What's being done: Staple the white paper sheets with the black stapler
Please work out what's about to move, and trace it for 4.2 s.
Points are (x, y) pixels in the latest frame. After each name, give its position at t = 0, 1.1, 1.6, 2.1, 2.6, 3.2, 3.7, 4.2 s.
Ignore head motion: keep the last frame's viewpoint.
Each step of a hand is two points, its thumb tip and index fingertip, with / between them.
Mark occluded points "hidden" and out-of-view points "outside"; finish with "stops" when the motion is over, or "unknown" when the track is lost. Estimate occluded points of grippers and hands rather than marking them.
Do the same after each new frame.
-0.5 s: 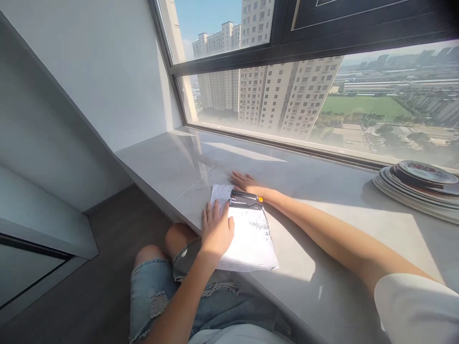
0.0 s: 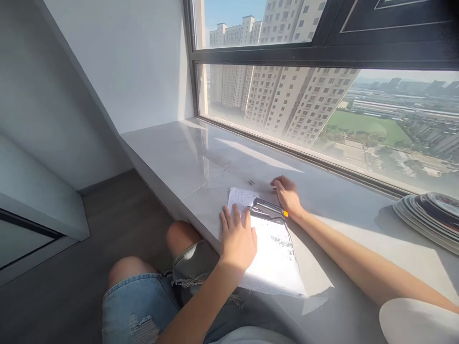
black stapler: (269, 210) (302, 219) (298, 216) (300, 222) (302, 225) (301, 227) stops
white paper sheets: (265, 245) (282, 253) stops
left hand: (252, 228)/(247, 209) (272, 233)/(269, 215) (271, 235)/(269, 214) (272, 234)/(269, 214) (271, 232)/(267, 214) (270, 231)/(266, 215) stops
right hand: (274, 180)/(269, 184) (307, 230)/(304, 222) (313, 229)/(303, 223) (317, 225)/(305, 225) (320, 226)/(309, 225) (318, 226)/(307, 225) stops

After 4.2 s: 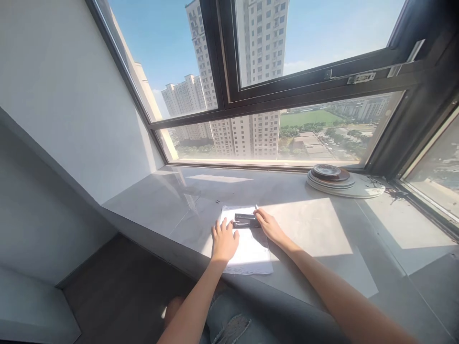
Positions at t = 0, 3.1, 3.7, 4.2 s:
black stapler: (246, 221) (253, 212) (251, 221) (254, 223)
left hand: (235, 232)/(232, 222) (234, 223)/(237, 220) (248, 220)/(243, 233) (258, 229)/(250, 237)
right hand: (257, 214)/(253, 218) (259, 218)/(261, 215) (253, 227)/(260, 221) (262, 237)/(260, 232)

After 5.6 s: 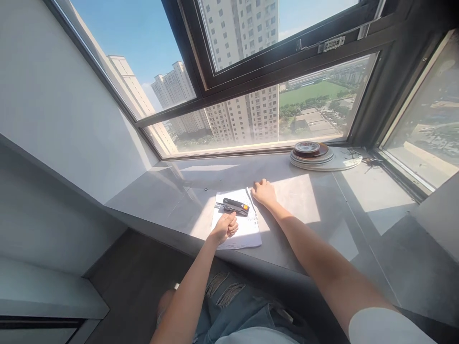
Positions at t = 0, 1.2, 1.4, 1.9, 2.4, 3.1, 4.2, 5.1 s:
left hand: (236, 212)/(226, 225) (206, 197)/(211, 192) (205, 197)/(211, 191) (206, 196)/(209, 192) (206, 195)/(210, 191) (216, 196)/(216, 191) (224, 204)/(224, 203) (218, 199)/(221, 199)
right hand: (254, 188)/(255, 185) (235, 204)/(236, 203) (236, 204)/(237, 203) (238, 213)/(232, 203) (236, 208)/(232, 204) stops

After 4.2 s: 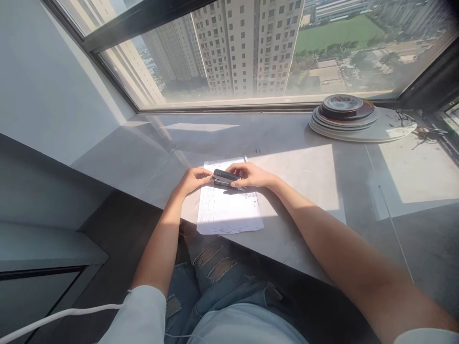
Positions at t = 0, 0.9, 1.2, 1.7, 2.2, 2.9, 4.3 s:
black stapler: (227, 179) (226, 178) (226, 178) (227, 178) (228, 178) (228, 176) (262, 176)
left hand: (214, 179)/(214, 176) (206, 171)/(209, 171) (207, 170)/(210, 168) (205, 164)/(204, 169) (216, 170)/(217, 168) (189, 169)/(184, 166) (191, 171)/(183, 165)
right hand: (231, 185)/(227, 177) (231, 185)/(226, 177) (231, 187)/(226, 178) (232, 186)/(227, 179) (232, 186)/(228, 178) (229, 185)/(224, 175) (245, 165)/(246, 156)

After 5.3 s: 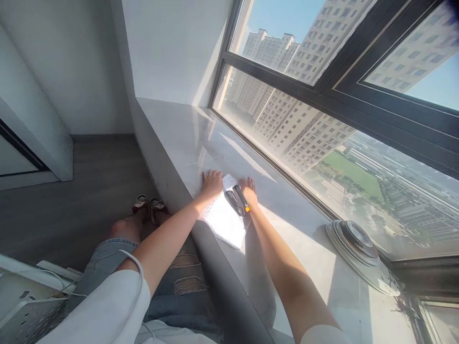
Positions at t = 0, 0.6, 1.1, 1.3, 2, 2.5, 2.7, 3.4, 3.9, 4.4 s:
black stapler: (238, 200) (238, 200) (280, 228) (306, 250) (310, 269) (310, 269) (310, 268) (309, 272) (304, 286) (304, 285)
white paper sheets: (227, 216) (227, 216) (227, 216) (227, 216) (227, 216) (227, 216) (227, 216) (227, 216) (227, 216) (249, 248)
left hand: (220, 178)/(223, 177) (220, 181)/(224, 176) (220, 180)/(222, 177) (221, 180)/(222, 176) (299, 235)/(300, 233) (292, 248)/(297, 243) (294, 248)/(295, 246) (293, 252)/(289, 245) (293, 250)/(290, 243) (296, 259)/(293, 258)
right hand: (240, 187)/(241, 182) (268, 212)/(267, 203) (278, 223)/(282, 227) (302, 245)/(304, 244) (311, 262)/(312, 262) (308, 266)/(314, 261) (309, 268)/(313, 260) (306, 270)/(310, 265) (313, 273)/(305, 276) (315, 280)/(308, 288)

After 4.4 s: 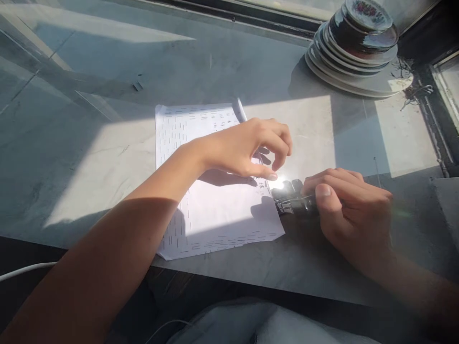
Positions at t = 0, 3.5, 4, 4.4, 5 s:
black stapler: (301, 203) (310, 194) (301, 199) stops
white paper sheets: (217, 188) (205, 187) (213, 188) stops
left hand: (275, 176)/(270, 174) (266, 176)/(238, 152) (272, 190)/(266, 189) (269, 202)/(270, 200) (270, 205)/(274, 205)

